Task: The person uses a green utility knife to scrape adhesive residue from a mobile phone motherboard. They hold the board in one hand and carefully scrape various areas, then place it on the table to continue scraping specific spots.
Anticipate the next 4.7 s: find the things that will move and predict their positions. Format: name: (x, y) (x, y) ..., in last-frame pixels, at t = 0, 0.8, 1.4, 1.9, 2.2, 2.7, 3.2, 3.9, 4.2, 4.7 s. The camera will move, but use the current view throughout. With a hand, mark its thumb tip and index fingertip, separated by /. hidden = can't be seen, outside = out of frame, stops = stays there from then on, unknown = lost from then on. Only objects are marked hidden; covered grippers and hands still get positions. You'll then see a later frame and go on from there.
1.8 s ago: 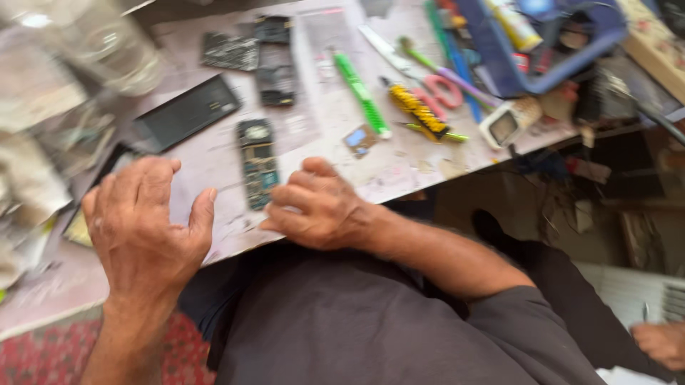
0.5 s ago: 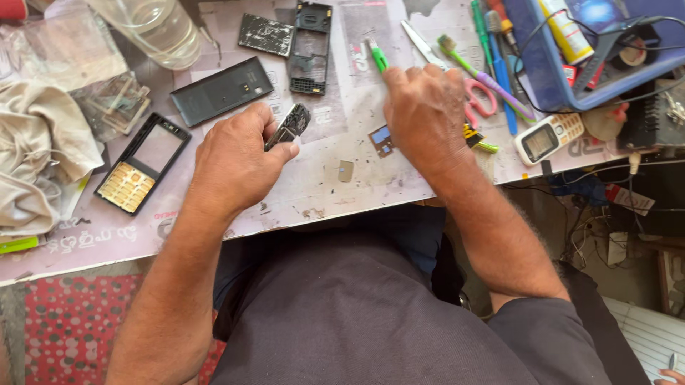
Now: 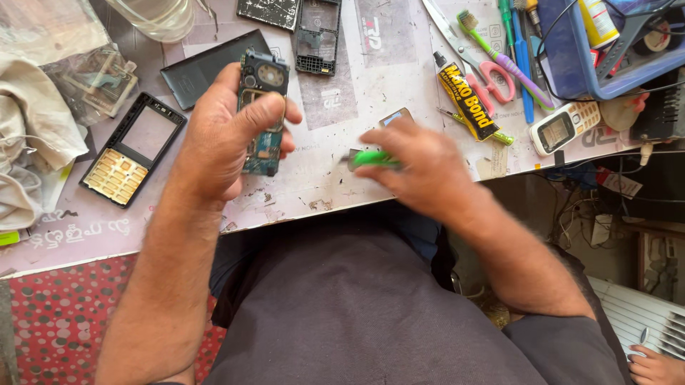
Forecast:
blue phone motherboard: (262, 113) (305, 113) (304, 112) (318, 117) (320, 111) (322, 107) (323, 108) (326, 121) (326, 127) (327, 128)
green utility knife: (394, 160) (404, 162) (434, 205) (423, 168) (419, 166) (409, 166) (435, 158) (404, 145) (399, 150) (394, 157)
small grey metal shield plate: (354, 159) (366, 111) stops
left hand: (276, 97)/(275, 85) (282, 62)/(342, 80) (293, 68)/(328, 46) (315, 47)/(354, 67) (312, 46)/(361, 68) (311, 28)/(371, 62) (317, 29)/(375, 64) (341, 76)/(375, 85) (347, 86)/(378, 99) (348, 88)/(377, 104)
right hand: (362, 169)/(368, 142) (401, 170)/(391, 149) (432, 249)/(428, 158) (408, 177)/(400, 153) (406, 175)/(403, 153) (398, 153)/(417, 141) (422, 137)/(432, 122) (382, 163)/(387, 141) (384, 176)/(384, 153) (376, 181)/(378, 161)

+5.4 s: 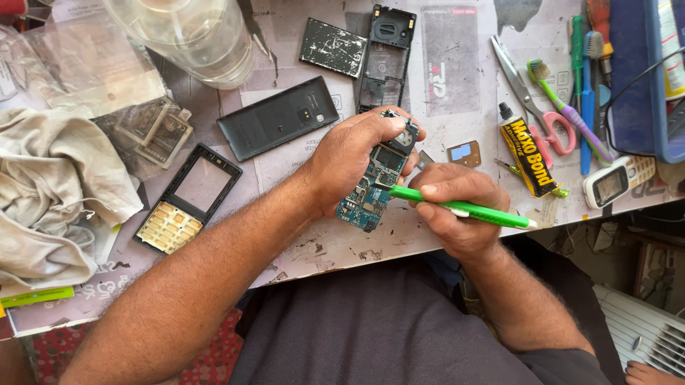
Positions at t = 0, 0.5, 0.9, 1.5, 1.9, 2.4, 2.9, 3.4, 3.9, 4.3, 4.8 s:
blue phone motherboard: (378, 173) (376, 167) (375, 162) (368, 162) (368, 162) (374, 163) (371, 172) (376, 177) (367, 179) (364, 196) (398, 139)
green utility knife: (458, 207) (484, 197) (484, 205) (464, 211) (466, 212) (464, 214) (459, 219) (454, 223) (472, 223) (447, 216) (472, 196)
left hand: (393, 120)/(419, 137) (374, 87)/(418, 129) (374, 90)/(414, 128) (369, 90)/(404, 123) (368, 91)/(405, 122) (377, 106)/(412, 110) (379, 107)/(411, 123) (392, 108)/(418, 131) (395, 121)/(422, 154) (399, 131)/(415, 179) (385, 171)/(407, 143)
right hand: (418, 208)/(424, 193) (455, 192)/(459, 174) (456, 196)/(457, 177) (418, 191)/(431, 179) (418, 191)/(430, 181) (420, 194)/(436, 180) (413, 202)/(432, 189) (407, 209)/(424, 195) (452, 221)/(447, 185) (397, 222)/(428, 188) (407, 185)/(471, 158)

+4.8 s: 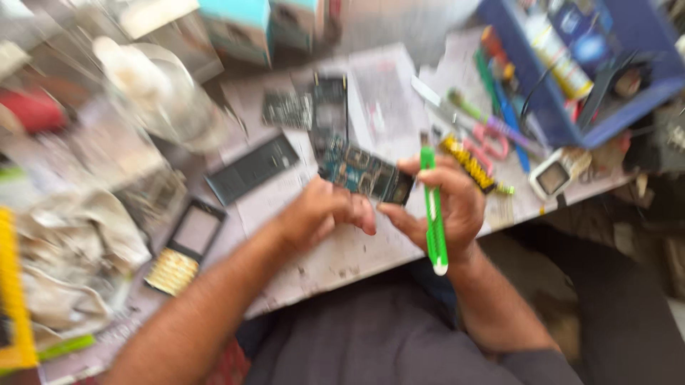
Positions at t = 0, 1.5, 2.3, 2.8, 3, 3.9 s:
blue phone motherboard: (364, 172) (332, 188) (326, 222) (331, 223) (332, 224) (339, 234)
green utility knife: (433, 209) (419, 212) (425, 228) (430, 230) (431, 233) (427, 243)
left hand: (359, 201)/(377, 176) (291, 144)/(315, 152) (337, 224)/(320, 177) (340, 217)/(331, 192) (327, 222)/(330, 193) (327, 251)/(329, 207)
right hand: (378, 209)/(422, 176) (393, 206)/(392, 191) (394, 223)/(397, 208) (400, 224)/(404, 209) (402, 228)/(405, 211) (398, 238)/(398, 223)

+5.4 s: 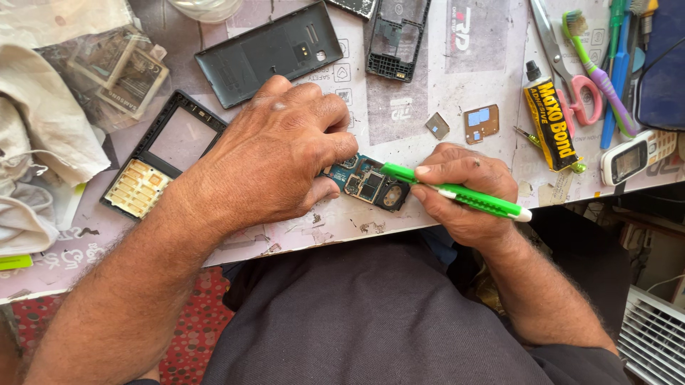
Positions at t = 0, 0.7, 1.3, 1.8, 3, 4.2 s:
green utility knife: (454, 192) (446, 189) (443, 191) (440, 199) (445, 192) (442, 191)
right hand: (414, 188)/(420, 175) (409, 187)/(413, 173) (407, 187)/(409, 174) (403, 195)/(406, 184) (405, 189)/(410, 179) (403, 186)/(408, 174)

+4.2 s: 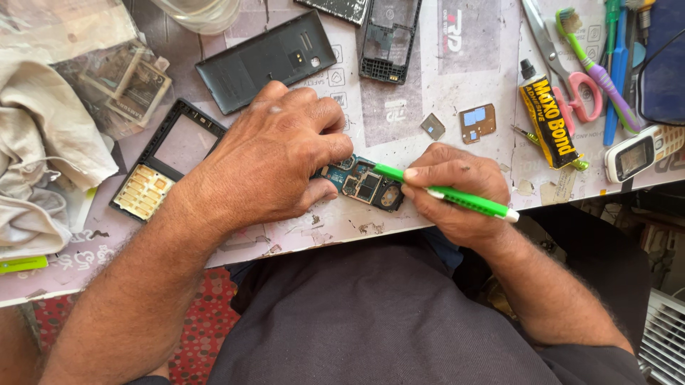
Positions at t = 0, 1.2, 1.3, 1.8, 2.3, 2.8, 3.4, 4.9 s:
blue phone motherboard: (355, 178) (355, 177) (354, 178) (355, 178) (354, 179) (353, 178) (355, 175) (344, 143)
green utility knife: (443, 192) (441, 201) (442, 203) (444, 202) (441, 203) (442, 202) (444, 191) (474, 160)
left hand: (336, 194)/(342, 157) (334, 194)/(344, 157) (335, 194)/(344, 157) (335, 194)/(343, 159) (333, 195)/(341, 158) (334, 196)/(341, 158) (332, 189)/(336, 155) (350, 158)/(344, 146)
right hand: (404, 189)/(408, 176) (402, 194)/(408, 183) (402, 194)/(409, 183) (404, 193)/(410, 184) (401, 193)/(409, 185) (401, 192)/(407, 185) (406, 185)/(410, 175) (451, 161)/(456, 128)

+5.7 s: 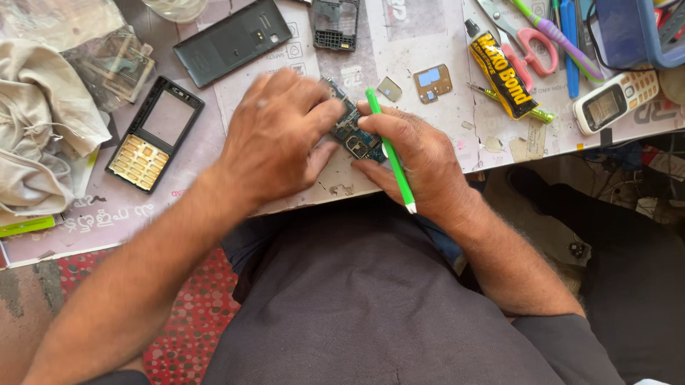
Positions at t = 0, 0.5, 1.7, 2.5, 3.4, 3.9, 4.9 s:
blue phone motherboard: (349, 124) (354, 133) (358, 145) stops
green utility knife: (390, 149) (437, 181) (440, 187) (437, 186) (434, 188) (434, 185) (431, 193)
left hand: (337, 148)/(340, 116) (336, 152)/(346, 116) (343, 168)/(353, 128) stops
right hand: (355, 167)/(365, 123) (411, 177)/(400, 150) (405, 186)/(406, 168) (403, 180)/(403, 165) (399, 183)/(396, 169) stops

